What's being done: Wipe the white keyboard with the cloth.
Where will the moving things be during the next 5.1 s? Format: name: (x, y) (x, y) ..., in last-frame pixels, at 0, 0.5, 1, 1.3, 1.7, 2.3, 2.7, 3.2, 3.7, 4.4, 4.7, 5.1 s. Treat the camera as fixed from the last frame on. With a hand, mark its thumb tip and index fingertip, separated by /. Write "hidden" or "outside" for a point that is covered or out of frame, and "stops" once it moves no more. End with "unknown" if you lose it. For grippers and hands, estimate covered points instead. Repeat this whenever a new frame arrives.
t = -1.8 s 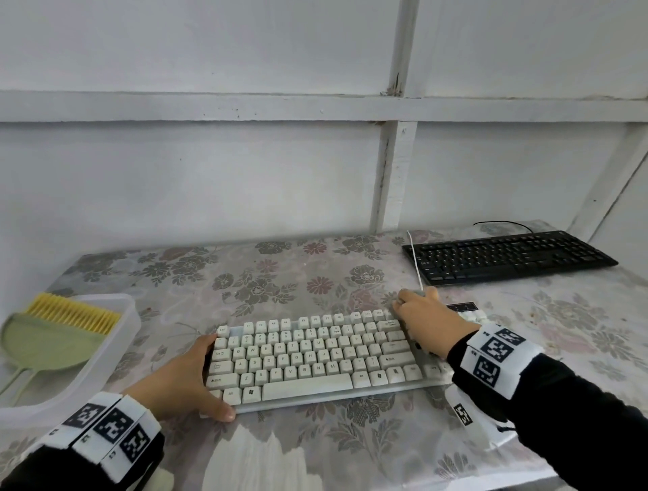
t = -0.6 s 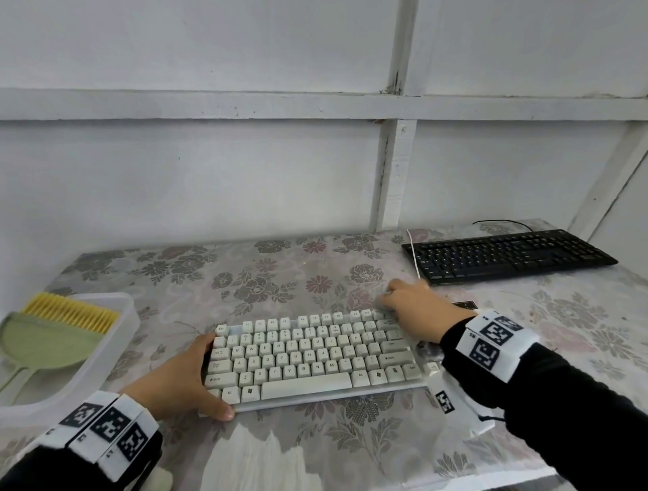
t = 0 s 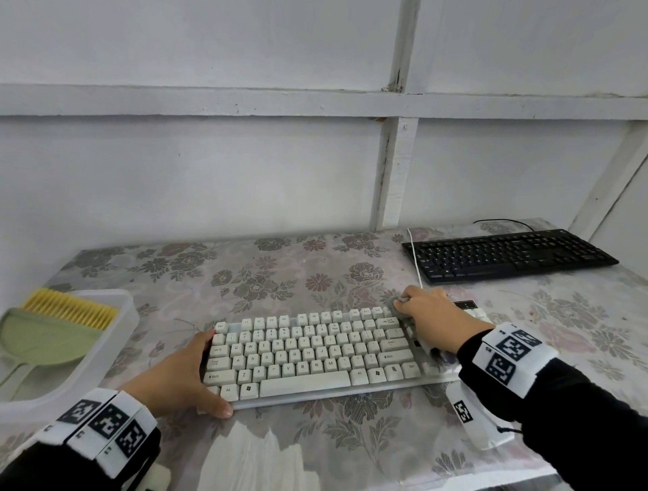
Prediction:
grey cloth: (415, 337) (454, 333) (476, 328) (475, 336) (479, 332) (427, 328) (211, 337) (257, 334) (282, 332) (306, 328) (212, 343) (295, 337)
right hand: (414, 307)/(398, 317) (463, 306)/(449, 318) (475, 295)/(464, 308) (472, 308)/(464, 320) (474, 299)/(466, 316) (412, 303)/(405, 315) (235, 343)/(224, 349) (283, 334)/(265, 338) (301, 330)/(291, 341) (331, 327)/(324, 343) (233, 343)/(227, 346) (318, 337)/(316, 353)

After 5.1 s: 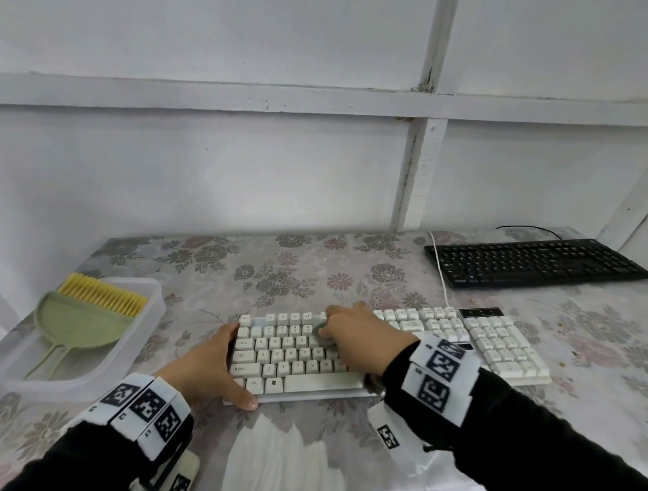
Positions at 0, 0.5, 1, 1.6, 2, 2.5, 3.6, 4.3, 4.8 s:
grey cloth: (321, 334) (349, 329) (422, 325) (390, 324) (359, 315) (408, 325) (440, 316) (435, 324) (479, 319)
right hand: (344, 336)/(342, 352) (371, 329)/(356, 338) (433, 321)/(430, 335) (399, 325)/(396, 336) (364, 318)/(372, 325) (428, 327)/(424, 343) (447, 314)/(440, 326) (430, 323)/(432, 326) (490, 315)/(472, 319)

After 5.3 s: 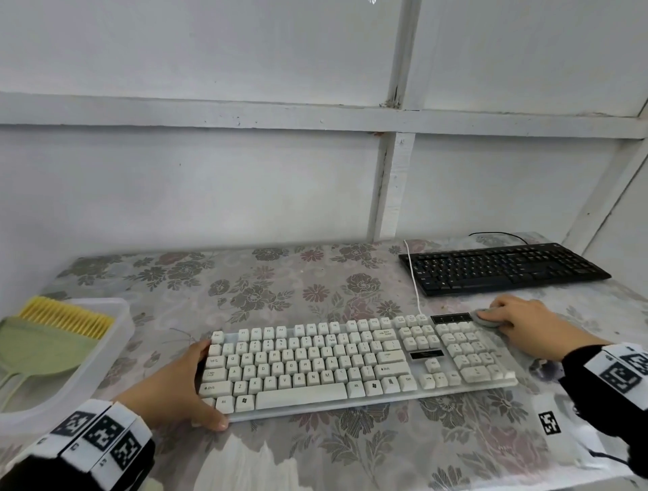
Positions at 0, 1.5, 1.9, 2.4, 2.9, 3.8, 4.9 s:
grey cloth: (486, 320) (233, 364) (286, 360) (211, 362) (297, 353) (316, 351) (368, 337)
left hand: (230, 441)/(222, 340) (226, 430)/(220, 338) stops
right hand: (483, 316)/(475, 327) (259, 358)/(243, 363) (313, 355)/(292, 365) (233, 359)/(221, 370) (310, 348)/(307, 361) (328, 345)/(324, 357) (360, 337)/(368, 347)

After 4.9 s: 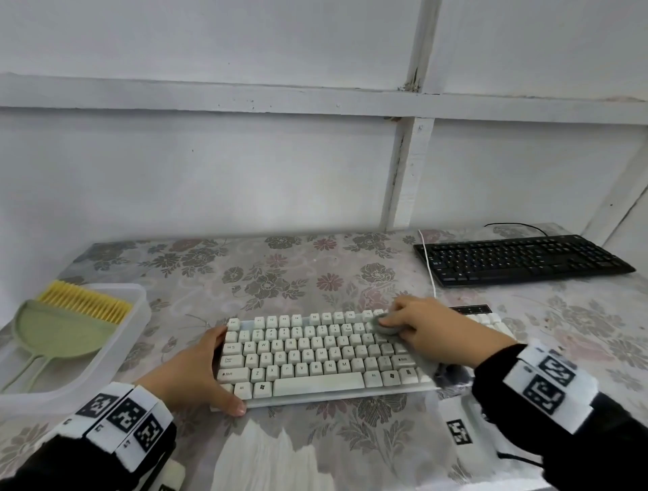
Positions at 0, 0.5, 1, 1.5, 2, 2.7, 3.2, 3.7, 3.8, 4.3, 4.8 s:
grey cloth: (386, 327) (385, 341) (331, 342) (431, 336) (441, 335) (441, 339) (434, 338) (473, 331) (476, 331) (485, 320) (518, 326)
right hand: (378, 327)/(386, 337) (395, 338)/(373, 335) (336, 339)/(332, 343) (437, 331)/(439, 337) (445, 333)/(442, 338) (440, 335)/(428, 343) (434, 332)/(417, 337) (473, 328)/(454, 334) (482, 330)/(460, 331) (491, 319)/(471, 321) (521, 329)/(500, 328)

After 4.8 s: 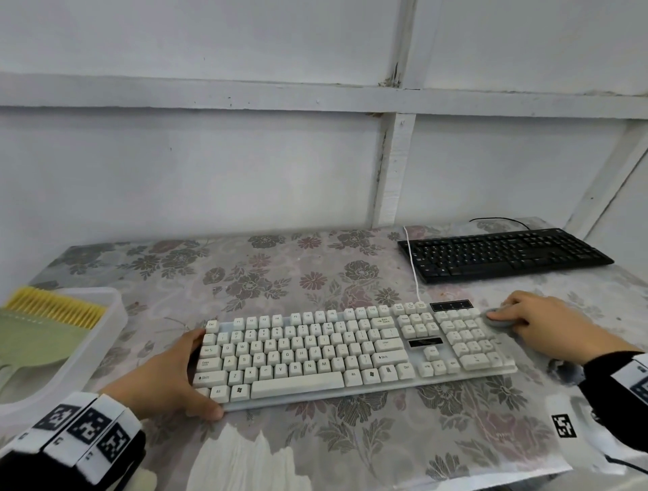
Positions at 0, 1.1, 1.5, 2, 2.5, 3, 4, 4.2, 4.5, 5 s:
grey cloth: (498, 320) (241, 350) (222, 367) (303, 357) (205, 368) (305, 357) (322, 352) (314, 354) (356, 351) (348, 337)
right hand: (501, 323)/(481, 322) (238, 358)/(238, 364) (238, 363)/(228, 381) (322, 348)/(323, 360) (214, 364)/(207, 369) (318, 350)/(319, 352) (332, 345)/(325, 348) (324, 354)/(308, 356) (362, 352)/(346, 357) (344, 339)/(335, 342)

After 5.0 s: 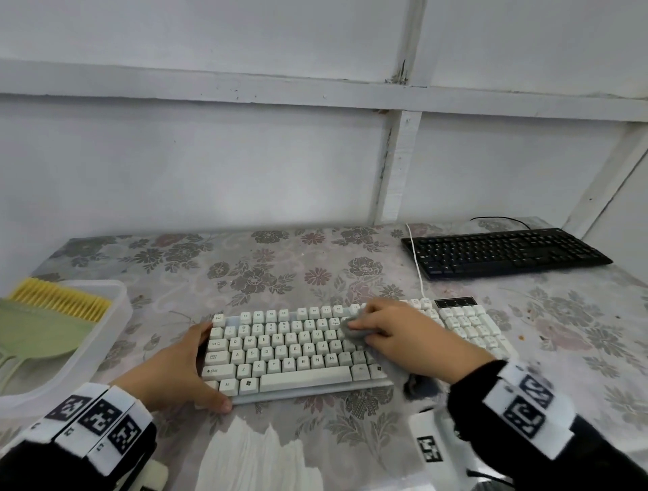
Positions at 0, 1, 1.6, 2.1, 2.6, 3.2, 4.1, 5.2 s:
grey cloth: (356, 332) (306, 351) (429, 340) (457, 337) (425, 343) (424, 345) (473, 342) (512, 340)
right hand: (352, 334)/(343, 337) (311, 348)/(298, 354) (428, 335)/(414, 338) (458, 333)/(444, 340) (424, 334)/(412, 341) (413, 341)/(413, 346) (466, 341)/(452, 335) (485, 322)/(472, 316)

